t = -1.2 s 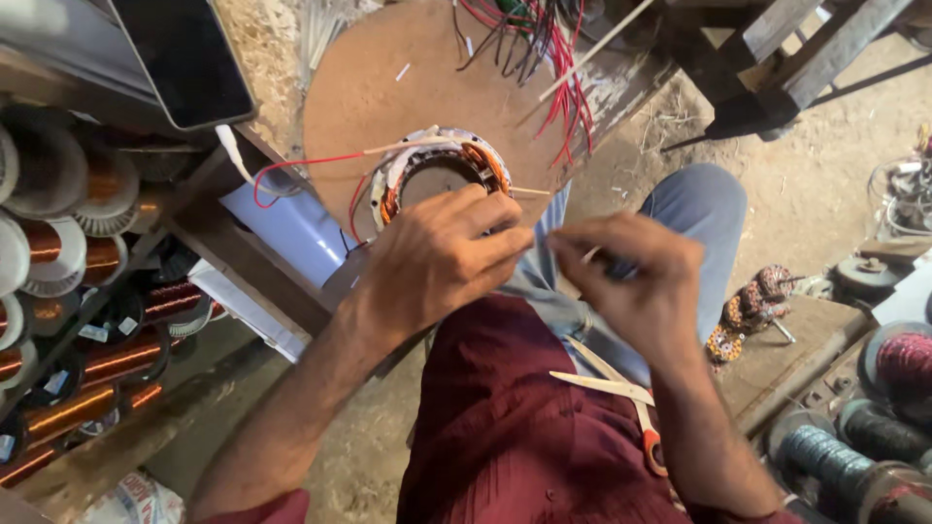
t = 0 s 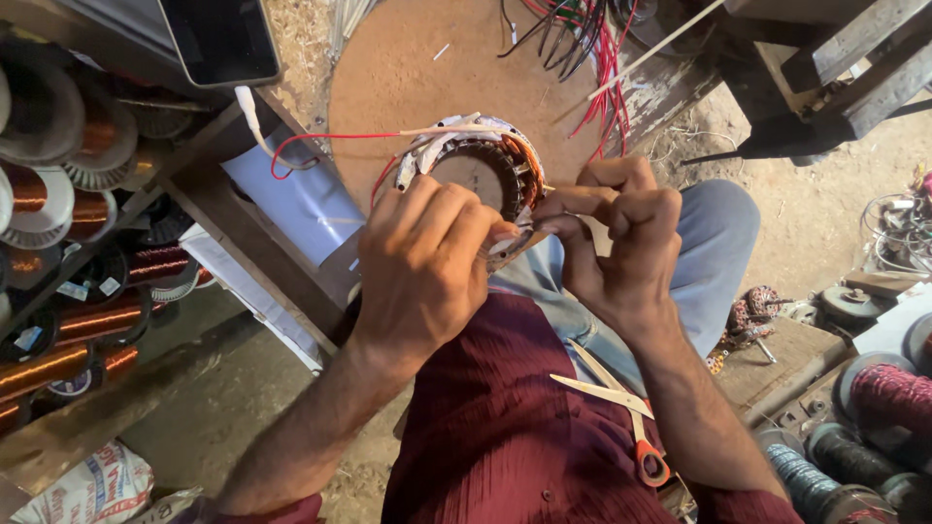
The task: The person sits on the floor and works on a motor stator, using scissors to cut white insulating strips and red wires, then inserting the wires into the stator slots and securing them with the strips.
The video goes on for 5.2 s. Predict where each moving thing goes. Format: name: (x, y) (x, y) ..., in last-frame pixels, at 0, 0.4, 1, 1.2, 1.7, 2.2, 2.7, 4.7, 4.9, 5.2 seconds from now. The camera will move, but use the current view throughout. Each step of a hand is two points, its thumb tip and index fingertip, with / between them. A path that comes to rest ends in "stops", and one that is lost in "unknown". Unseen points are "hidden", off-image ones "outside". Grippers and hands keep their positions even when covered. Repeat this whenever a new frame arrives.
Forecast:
short white insulating sleeve: hidden hidden (432, 243) (508, 233) (515, 232) (501, 237) (522, 228) (491, 245) stops
black lead wire: hidden (311, 262) (317, 262) (319, 261) (345, 263) hidden hidden (416, 282) stops
left hand: (497, 222)/(491, 225) (513, 225)/(496, 218) (426, 254)/(407, 237) (487, 243)/(483, 226) (510, 231)/(499, 227) (513, 242)/(499, 216) (508, 243)/(504, 230) (275, 328)/(271, 320) (305, 333)/(292, 323) (592, 376)/(593, 315)
right hand: (547, 204)/(617, 214) (539, 225)/(546, 207) (534, 233)/(529, 209) (534, 234)/(528, 212) (530, 237)/(530, 216) (529, 235)/(529, 216) (534, 232)/(537, 201) unknown

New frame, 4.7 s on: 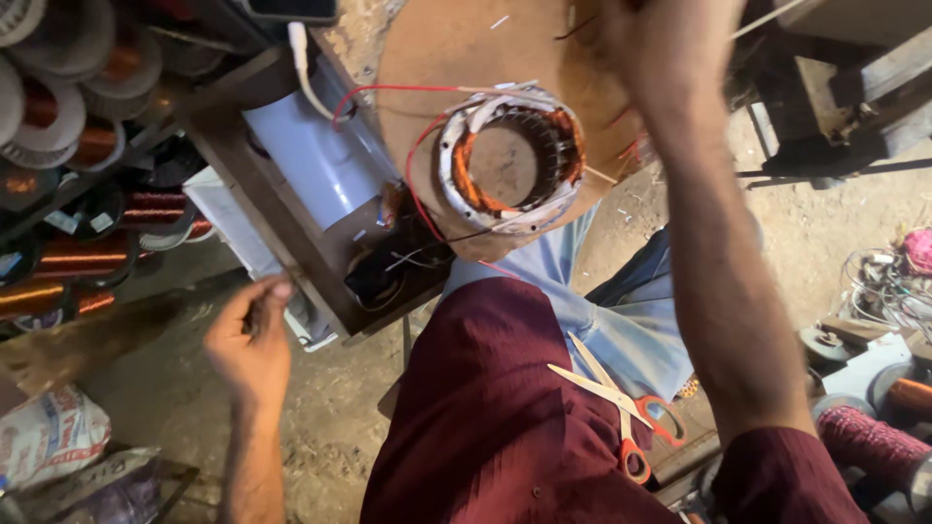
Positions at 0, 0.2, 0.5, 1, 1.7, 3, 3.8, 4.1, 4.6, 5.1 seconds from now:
black lead wire: (430, 245) (430, 245) (430, 245) (430, 245) (373, 196) (404, 176) stops
left hand: (282, 280)/(279, 271) (332, 274)/(321, 262) (623, 342)/(634, 281) (563, 325)/(555, 324) (470, 222)/(469, 209) (579, 248)/(582, 245) (580, 254)/(599, 237) (581, 258)/(604, 237) (575, 262)/(604, 239) (582, 259)/(593, 246)

